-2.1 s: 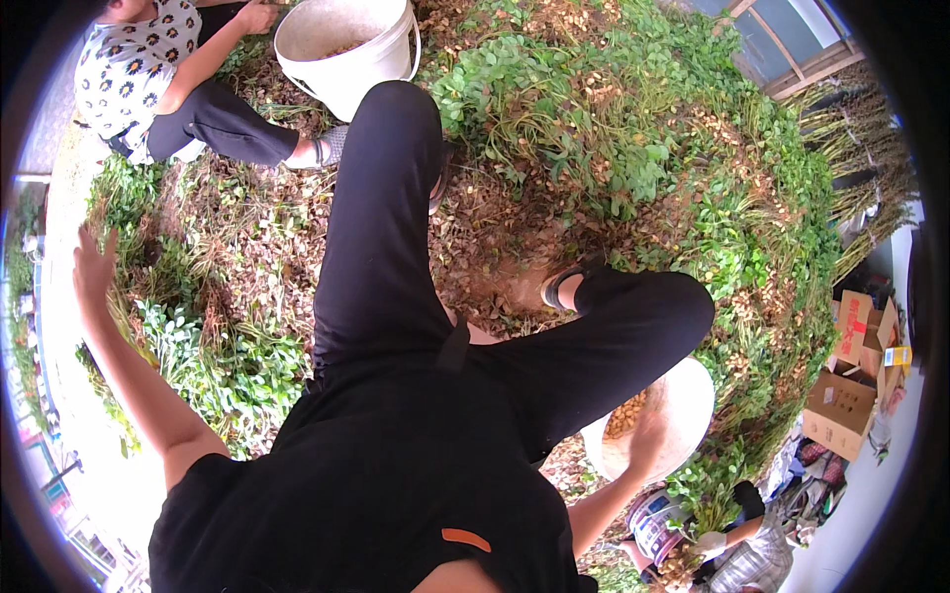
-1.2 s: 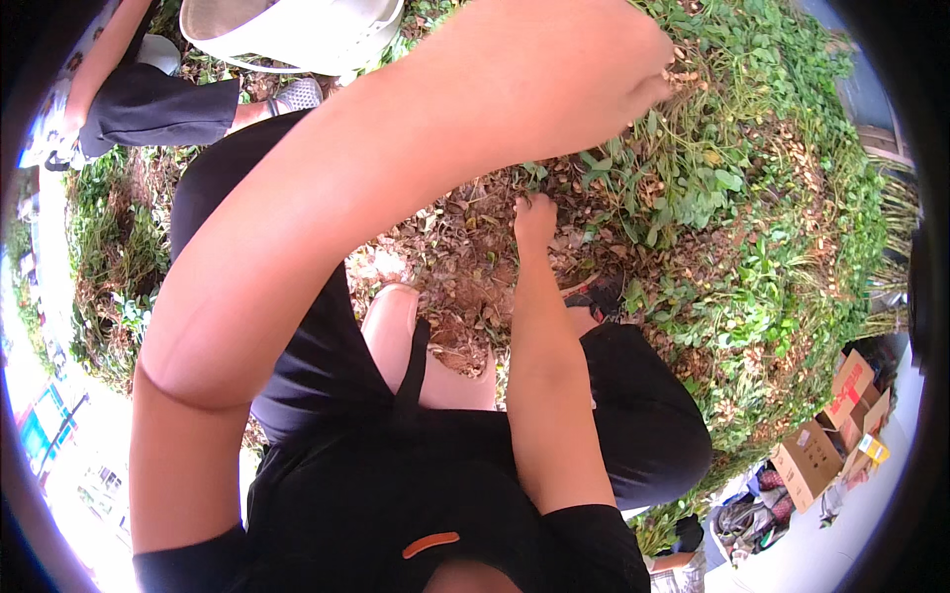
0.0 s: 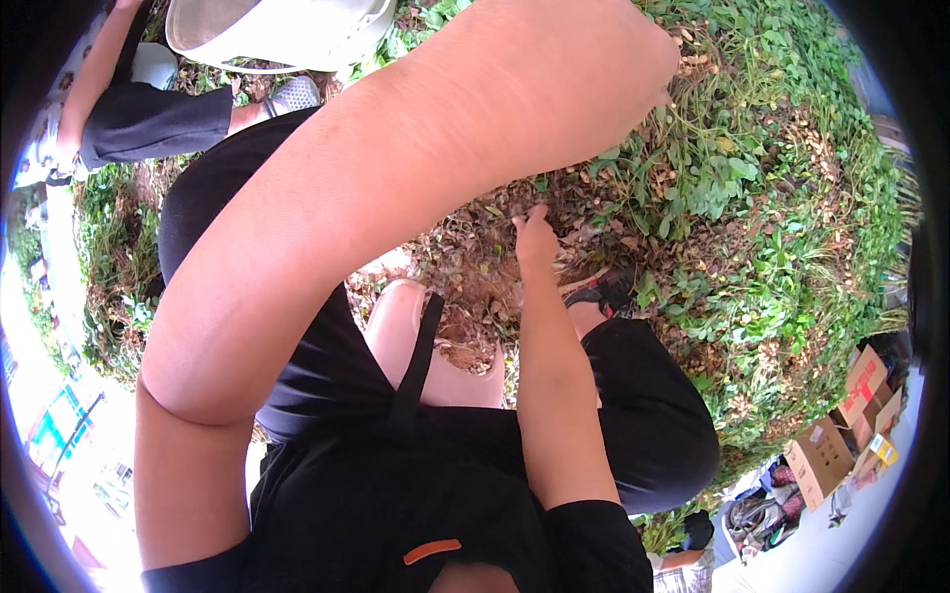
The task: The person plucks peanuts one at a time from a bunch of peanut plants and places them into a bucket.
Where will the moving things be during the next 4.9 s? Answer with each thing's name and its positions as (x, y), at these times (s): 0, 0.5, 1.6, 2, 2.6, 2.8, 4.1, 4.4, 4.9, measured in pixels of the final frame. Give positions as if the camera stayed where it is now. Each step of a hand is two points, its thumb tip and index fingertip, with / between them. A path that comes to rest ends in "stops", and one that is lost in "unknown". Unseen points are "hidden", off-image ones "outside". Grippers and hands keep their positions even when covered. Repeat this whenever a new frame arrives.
small peanut plant with pods: hidden hidden (694, 144) (693, 137) (753, 73) hidden (767, 97) (767, 154) (794, 164)
handful of peanut pods: hidden hidden hidden hidden hidden hidden (863, 288) (874, 287) (890, 284)
left hand: (624, 95)/(611, 75) (661, 119)/(645, 97) (581, 155)/(595, 132) (719, 212)/(731, 176) (735, 128)/(724, 70) (774, 39)/(758, 18) (842, 131)/(815, 127) (818, 194)/(830, 147) (869, 197)/(848, 198)
right hand: (520, 217)/(535, 216) (579, 203)/(595, 204) (726, 432)/(739, 422) (724, 115)/(725, 118) (774, 117)/(769, 113) (892, 245)/(878, 212) (897, 279)/(884, 226) (866, 223)/(845, 193) (898, 275)/(876, 284)

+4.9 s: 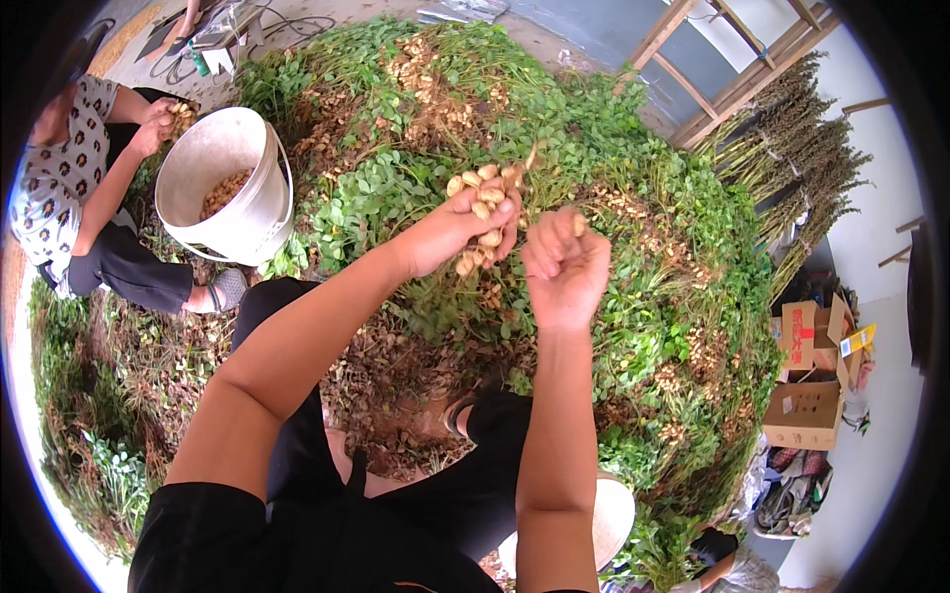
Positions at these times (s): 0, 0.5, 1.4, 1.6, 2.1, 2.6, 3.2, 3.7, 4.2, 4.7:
small peanut plant with pods: (475, 227) (466, 218) (440, 198) (446, 202) (418, 156) (483, 223) (484, 230) (486, 239) (478, 232) (471, 219)
handful of peanut pods: (574, 227) hidden hidden (486, 243) (457, 297) hidden hidden hidden hidden (575, 245)
left hand: (516, 206)/(517, 217) (505, 195)/(505, 200) (468, 162)/(470, 172) (481, 169)/(477, 182) (446, 137)/(440, 135) (519, 219)/(523, 217) (522, 229)/(509, 252) (521, 240)/(513, 261) (503, 239)/(492, 239) (505, 214)/(509, 211)
right hand: (577, 217)/(562, 236) (493, 220)/(492, 229) (493, 226)/(493, 218) (465, 235)/(480, 228) (460, 278)/(453, 284) (556, 218)/(538, 208) (542, 211)/(528, 217) (560, 214)/(547, 223) (504, 222)/(509, 203) (598, 221)/(568, 228)

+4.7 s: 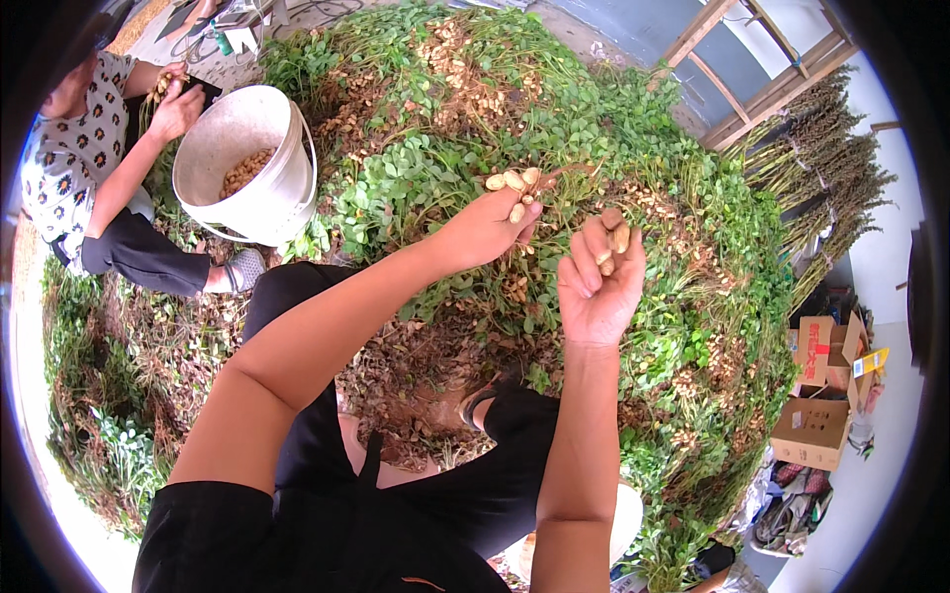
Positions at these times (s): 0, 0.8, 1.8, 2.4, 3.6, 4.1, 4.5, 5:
small peanut plant with pods: (505, 211) (504, 221) (479, 229) (527, 250) (516, 232) (498, 234) (519, 295) (334, 419)
handful of peanut pods: (615, 248) (601, 250) hidden hidden (571, 251) hidden hidden hidden
left hand: (541, 208)/(545, 206) (531, 228)/(553, 195) (484, 240)/(487, 231) (517, 241)/(568, 201) (541, 214)/(552, 199) (519, 197)/(530, 189) (542, 285)/(559, 268) (411, 453)/(463, 452)
right hand: (640, 224)/(609, 230) (614, 215)/(590, 221) (525, 206)/(511, 213) (597, 208)/(593, 213) (579, 220)/(571, 232) (659, 500)/(658, 502) (609, 448)/(626, 427) (493, 562)/(490, 549)

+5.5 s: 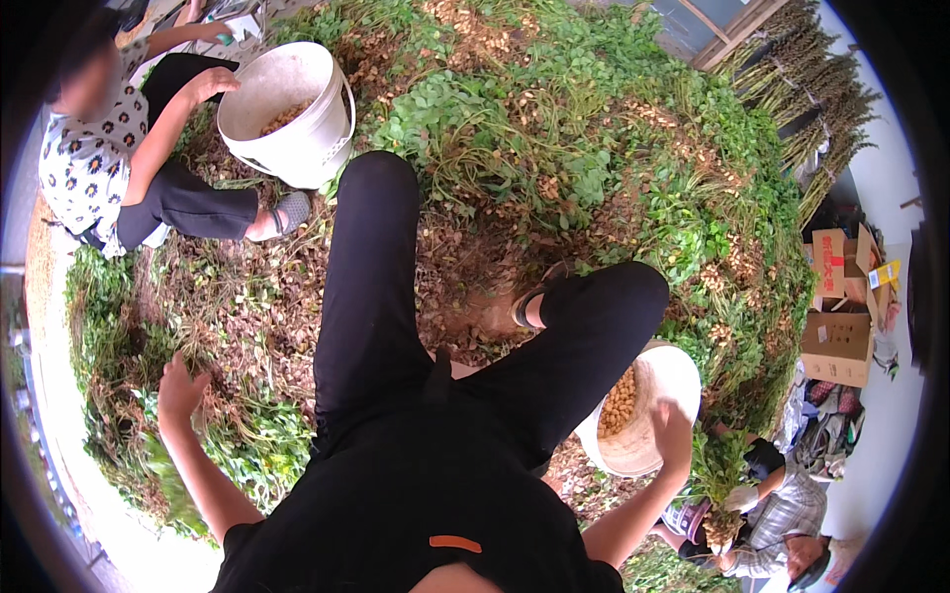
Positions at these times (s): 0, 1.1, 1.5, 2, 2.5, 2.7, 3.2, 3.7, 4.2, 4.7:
large leafy peanut plant with many pods: hidden (527, 116) (524, 129) (611, 94) (577, 90) (574, 115) (516, 103) (527, 115) (533, 111) (534, 103)
left hand: (199, 369)/(175, 340) (489, 175)/(484, 157) (506, 173)/(498, 156) (549, 131)/(524, 107) (575, 80)/(553, 77) (579, 97)/(556, 105) (523, 78)/(503, 89) (552, 89)/(522, 106) (552, 93)/(535, 90) (544, 76)/(506, 78)
right hand: (657, 408)/(662, 405) (538, 111)/(549, 87) (538, 120)/(548, 128) (686, 91)/(683, 88) (640, 117)/(635, 105) (615, 137)/(620, 115) (621, 106)/(625, 93) (567, 111)/(579, 107) (571, 116)/(573, 102) (639, 94)/(623, 106)

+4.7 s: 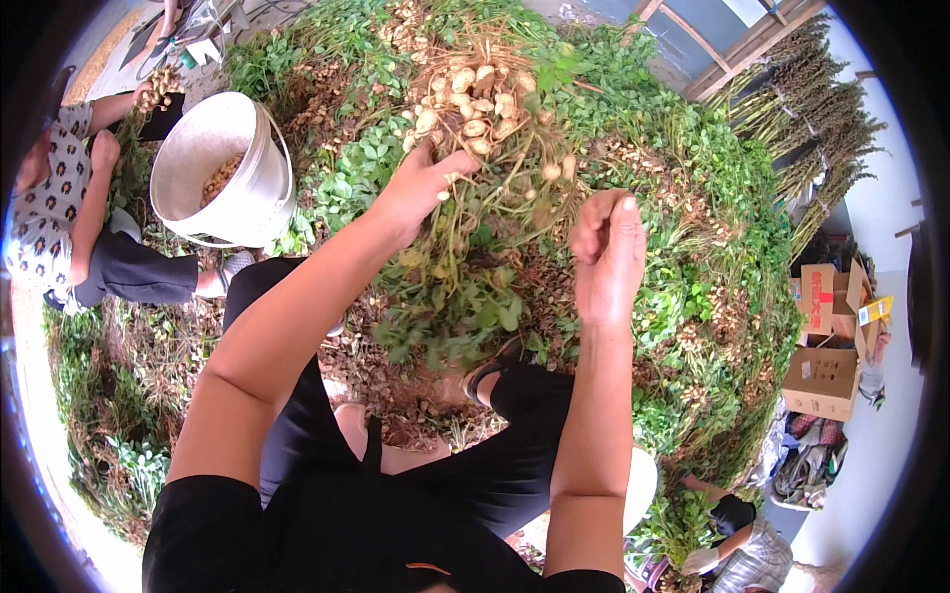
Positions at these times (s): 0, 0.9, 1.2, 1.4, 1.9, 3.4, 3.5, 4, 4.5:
large leafy peanut plant with many pods: (472, 185) (478, 241) (454, 251) (439, 246) (436, 215) (431, 210) (433, 210) (430, 229) (423, 212)
left hand: (481, 155)/(443, 144) (480, 196)/(487, 177) (498, 222)/(501, 214) (474, 201)/(471, 197) (445, 160)/(447, 163) (430, 155)/(428, 169) (437, 162)/(428, 160) (470, 197)/(455, 232) (433, 162)/(449, 177)
right hand: (609, 193)/(585, 205) (504, 214)/(522, 194) (511, 209)/(527, 188) (625, 181)/(618, 166) (467, 252)/(460, 238) (469, 224)/(472, 217) (462, 224)/(461, 217) (450, 215)/(458, 211) (461, 211)/(473, 205)

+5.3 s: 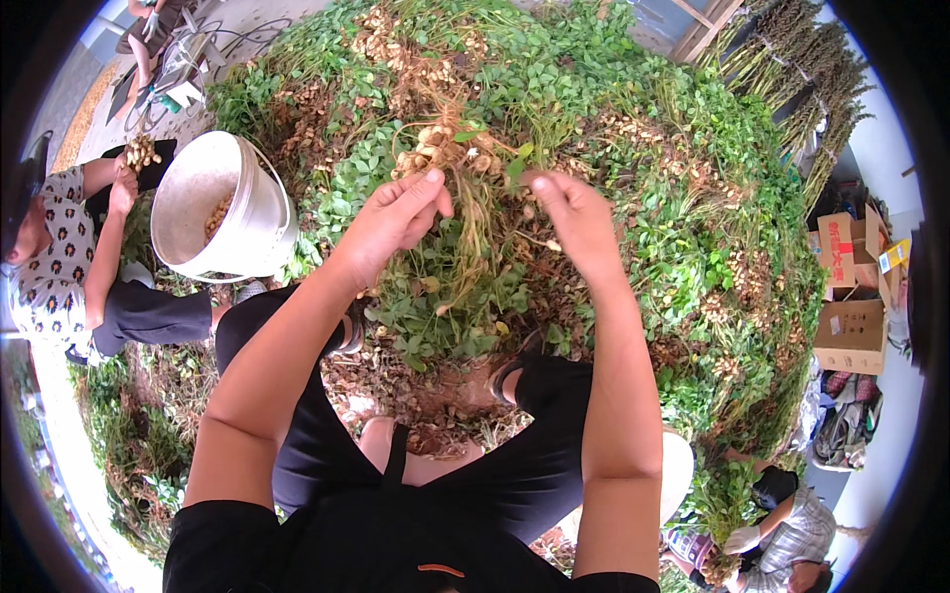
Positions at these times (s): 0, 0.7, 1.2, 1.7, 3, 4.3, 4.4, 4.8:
large leafy peanut plant with many pods: (457, 215) (449, 243) (446, 230) (445, 239) (400, 204) (431, 212) (431, 211) (438, 223)
left hand: (438, 170)/(440, 210) (468, 189)/(457, 188) (425, 175)/(417, 167) (427, 174)/(420, 163) (373, 136)/(385, 146) (411, 183)/(398, 162) (410, 182)/(396, 162) (427, 186)/(432, 180)
right hand: (535, 178)/(529, 174) (455, 243)/(475, 243) (518, 186)/(517, 205) (480, 214)/(475, 186) (638, 479)/(655, 468) (531, 193)/(536, 179) (522, 196)/(532, 181) (497, 189)/(513, 170)

